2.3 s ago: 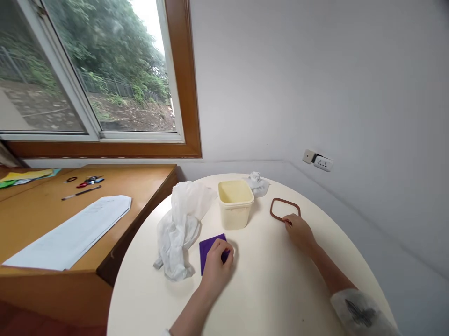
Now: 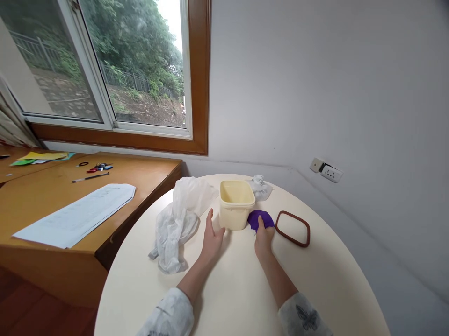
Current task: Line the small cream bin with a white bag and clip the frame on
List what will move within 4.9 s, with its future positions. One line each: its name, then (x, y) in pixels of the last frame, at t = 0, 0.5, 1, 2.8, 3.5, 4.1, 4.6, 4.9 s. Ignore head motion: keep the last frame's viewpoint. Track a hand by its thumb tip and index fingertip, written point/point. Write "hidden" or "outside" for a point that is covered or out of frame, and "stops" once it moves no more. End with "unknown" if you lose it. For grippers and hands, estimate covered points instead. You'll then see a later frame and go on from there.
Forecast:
small cream bin: (236, 203) (235, 204) (235, 208) (236, 240) (229, 243) (233, 245) (237, 244) (237, 244)
purple cloth: (260, 220) (257, 210) (255, 215) hidden (256, 237) (221, 249) (227, 231) (226, 222)
left hand: (222, 226)/(213, 209) (226, 222)/(218, 203) (224, 219)/(219, 207) (221, 230)/(226, 206) (213, 232)/(219, 209) (215, 236)/(220, 214) stops
right hand: (259, 216)/(259, 215) (250, 206)/(252, 202) (247, 211)/(250, 206) (254, 235)/(253, 236) (258, 230)/(258, 219) (231, 247)/(224, 253) (219, 258)/(216, 255) (216, 250)/(214, 235)

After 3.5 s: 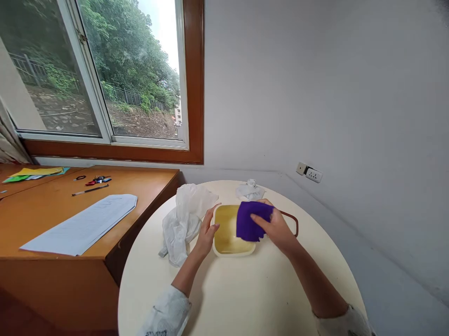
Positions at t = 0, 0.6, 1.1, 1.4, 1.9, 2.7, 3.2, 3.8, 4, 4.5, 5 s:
small cream bin: (232, 231) (234, 231) (237, 230) (238, 230) (240, 231) (240, 232) (242, 233) (243, 238) (242, 237) (240, 236) (246, 220)
purple cloth: (252, 221) (224, 238) (228, 226) (226, 219) (234, 224) (229, 248) (234, 256) (236, 233) (236, 235) (240, 249) (235, 235)
left hand: (218, 222)/(221, 205) (220, 225)/(223, 208) (221, 223)/(224, 208) (222, 224)/(224, 208) (225, 226)/(226, 209) (225, 229)/(227, 213) (228, 230)/(230, 214) (227, 231)/(231, 217) (225, 229)/(230, 216) (223, 224)/(228, 213) (222, 224)/(227, 211)
right hand: (253, 215)/(252, 208) (233, 235)/(228, 240) (223, 248)/(220, 246) (220, 243)/(217, 231) (229, 244)/(228, 241) (232, 246)/(230, 253) (240, 251)/(233, 263) (227, 242)/(229, 246) (227, 246)/(231, 251) (247, 274)/(234, 257) (239, 242)/(231, 232)

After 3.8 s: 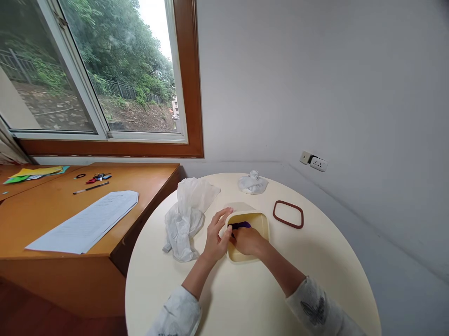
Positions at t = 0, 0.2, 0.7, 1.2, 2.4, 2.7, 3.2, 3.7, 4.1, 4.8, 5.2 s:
small cream bin: (248, 233) (247, 233) (245, 231) (250, 214) (252, 235) (254, 236) (250, 233) (247, 226) (250, 218) (254, 228) (258, 232)
purple cloth: (240, 227) (240, 229) (245, 244) (239, 230) (239, 238) (242, 229) (250, 247) (252, 239) (247, 238) (244, 246) (243, 229)
left hand: (230, 226)/(234, 212) (229, 224)/(233, 211) (227, 220)/(231, 208) (225, 219)/(230, 206) (234, 223)/(243, 215) (236, 224)/(245, 217) (233, 214)/(244, 210) (229, 207)/(238, 203) (237, 221)/(233, 201) (240, 214)/(247, 205) (245, 217)/(252, 208)
right hand: (231, 236)/(234, 240) (231, 240)/(236, 246) (253, 269)/(239, 251) (243, 237)/(235, 227) (239, 248)/(236, 250) (235, 240)/(237, 244) (254, 263)/(244, 253) (263, 246)/(248, 245) (251, 240)/(243, 237) (250, 247)/(248, 259) (242, 242)/(238, 243)

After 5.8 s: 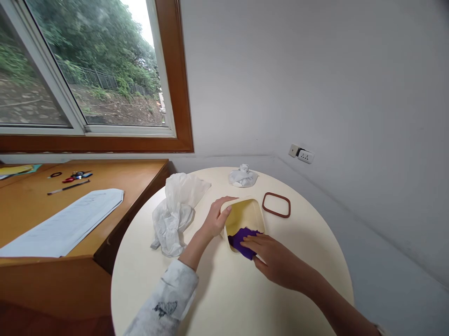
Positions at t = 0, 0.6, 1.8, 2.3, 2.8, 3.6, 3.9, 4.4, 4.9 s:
small cream bin: (243, 223) (244, 209) (253, 221) (249, 220) (245, 216) (244, 212) (248, 216) (250, 215) (244, 206)
purple cloth: (243, 242) (239, 228) (241, 217) (248, 233) (242, 235) (244, 235) (240, 224) (241, 213) (267, 249)
left hand: (233, 205)/(240, 200) (229, 214)/(226, 194) (242, 207)/(249, 201) (237, 200)/(247, 199) (231, 205)/(234, 192) (235, 200)/(240, 188) (242, 202)/(249, 192) (242, 199)/(250, 190) (234, 193)/(238, 183)
right hand: (258, 254)/(240, 244) (247, 235)/(238, 234) (237, 226)/(237, 229) (257, 240)/(250, 242) (254, 240)/(242, 237) (247, 240)/(246, 244) (246, 235)/(242, 238) (245, 229)/(241, 224) (275, 233)/(266, 240)

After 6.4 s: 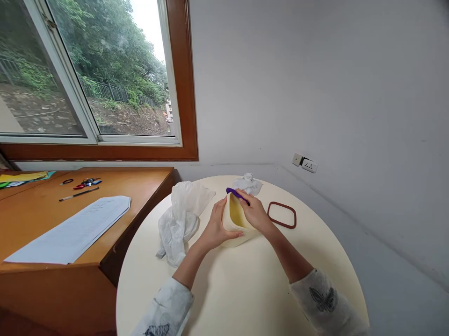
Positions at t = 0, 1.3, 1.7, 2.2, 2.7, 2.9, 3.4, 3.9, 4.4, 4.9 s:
small cream bin: (238, 219) (233, 224) (234, 225) (232, 222) (234, 218) (233, 213) (234, 209) stops
purple cloth: (237, 195) (246, 234) (254, 209) (260, 215) (273, 224) (291, 219) (271, 219) (272, 222) stops
left hand: (243, 234)/(230, 196) (233, 235)/(221, 205) (231, 235)/(220, 205) (231, 232)/(214, 203) (231, 230)/(220, 210) (226, 223)/(218, 212) (224, 223)/(218, 216) (226, 225)/(221, 231) (238, 237)/(240, 238) (243, 243)/(246, 230)
right hand: (242, 199)/(235, 189) (254, 222)/(257, 233) (258, 201)/(262, 208) (261, 209)/(257, 209) (281, 214)/(277, 215) (300, 211)/(297, 212) (273, 219)/(270, 216) (274, 221)/(272, 216) (274, 223)/(273, 221) (274, 223)/(273, 222)

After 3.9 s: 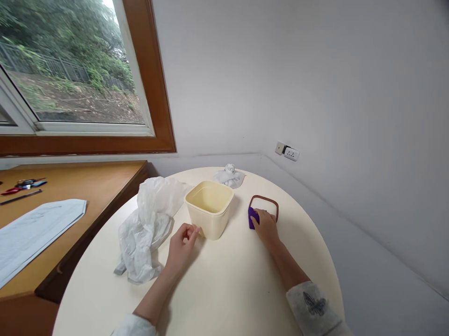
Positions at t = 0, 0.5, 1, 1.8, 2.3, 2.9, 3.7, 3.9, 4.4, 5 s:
small cream bin: (210, 208) (210, 208) (210, 208) (201, 199) stops
purple cloth: (253, 217) (253, 219) (253, 219) (247, 219) (233, 229) (209, 249) (211, 248) (210, 252) (218, 249) (222, 245)
brown rectangular bin frame: (264, 208) (264, 210) (264, 210) (257, 210) (240, 207) (219, 222) (207, 224) (206, 227) (208, 236) (209, 240)
left hand: (199, 229)/(194, 237) (212, 243)/(215, 242) (218, 249)/(222, 232) (204, 236)/(202, 220) (207, 236)/(210, 240) (204, 237)/(205, 248) (186, 232)/(194, 245) (184, 232)/(191, 246) (185, 230)/(186, 248) (189, 228)/(189, 247)
right hand: (254, 216)/(253, 211) (255, 218)/(255, 216) (255, 218)/(254, 217) (250, 218)/(249, 215) (236, 231)/(234, 223) (213, 251)/(208, 249) (213, 251)/(209, 250) (211, 254)/(210, 254) (225, 242)/(218, 252) (230, 240)/(221, 248)

